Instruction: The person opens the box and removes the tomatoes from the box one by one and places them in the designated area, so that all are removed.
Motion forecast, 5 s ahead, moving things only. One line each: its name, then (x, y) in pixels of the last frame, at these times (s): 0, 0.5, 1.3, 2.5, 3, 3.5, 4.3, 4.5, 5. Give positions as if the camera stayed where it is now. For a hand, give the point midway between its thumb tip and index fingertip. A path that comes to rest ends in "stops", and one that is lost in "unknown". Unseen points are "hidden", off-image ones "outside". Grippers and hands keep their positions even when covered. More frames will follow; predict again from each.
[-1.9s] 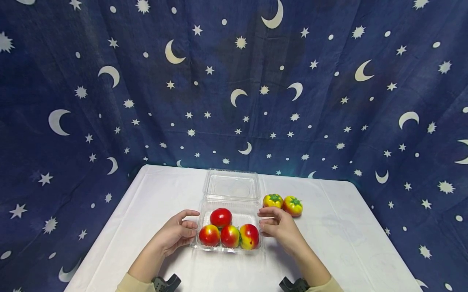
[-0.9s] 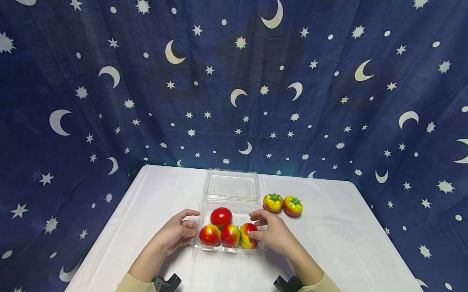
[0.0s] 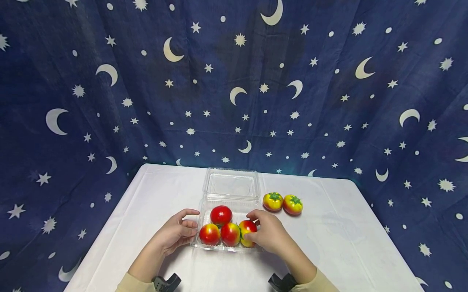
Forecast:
red and yellow tomato with green stem: (248, 233) (248, 233) (248, 227) (258, 217) (270, 215) (283, 212) (299, 211) (303, 211) (311, 211)
right hand: (246, 230) (248, 232) (251, 224) (265, 214) (278, 212) (291, 209) (309, 210) (312, 210) (319, 210)

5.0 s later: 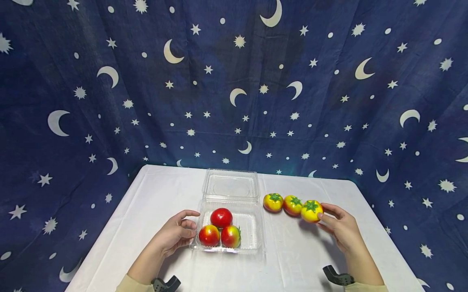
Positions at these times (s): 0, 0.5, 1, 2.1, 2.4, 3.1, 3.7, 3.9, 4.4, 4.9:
right hand: (319, 211) (325, 210) (326, 211) (324, 210) (324, 207) (321, 207) (325, 207) (328, 206) (329, 203) (325, 200)

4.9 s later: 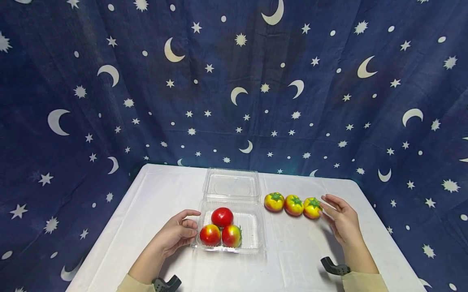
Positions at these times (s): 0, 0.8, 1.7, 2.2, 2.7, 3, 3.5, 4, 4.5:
right hand: (326, 200) (300, 203) (273, 216) (262, 220) (251, 223) (245, 226) (235, 232) (232, 234) (231, 236)

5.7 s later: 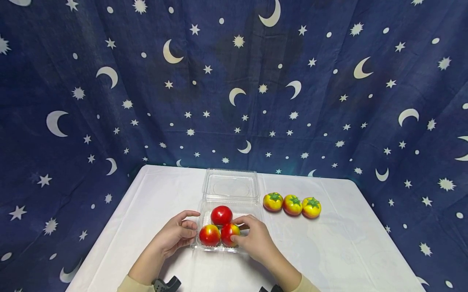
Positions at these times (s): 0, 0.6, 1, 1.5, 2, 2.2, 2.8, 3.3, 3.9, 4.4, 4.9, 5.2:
red and yellow tomato: (231, 234) (232, 231) (232, 229) (236, 226) (243, 223) (246, 222) (255, 219) (264, 216) (277, 214) (275, 218) stops
right hand: (232, 233) (235, 229) (237, 227) (242, 223) (250, 220) (254, 219) (263, 217) (274, 214) (286, 212) (286, 216) stops

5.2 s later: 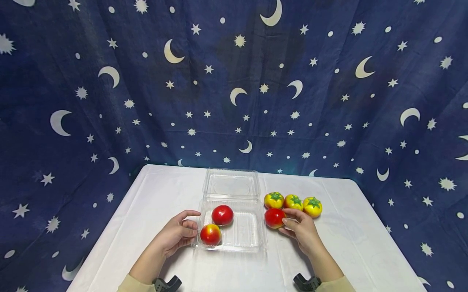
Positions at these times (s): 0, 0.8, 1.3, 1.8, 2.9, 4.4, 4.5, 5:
right hand: (285, 216) (286, 217) (286, 216) (291, 215) (287, 210) (251, 207) (249, 207) (241, 208)

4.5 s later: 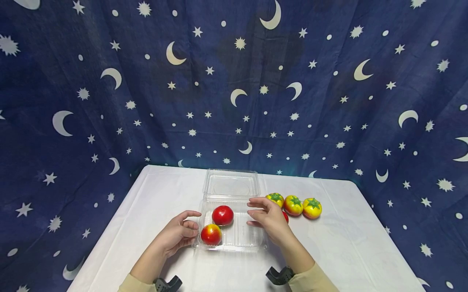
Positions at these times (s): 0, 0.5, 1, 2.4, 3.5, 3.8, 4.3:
right hand: (250, 208) (241, 208) (236, 212) (228, 215) (230, 212) (230, 211) (234, 212)

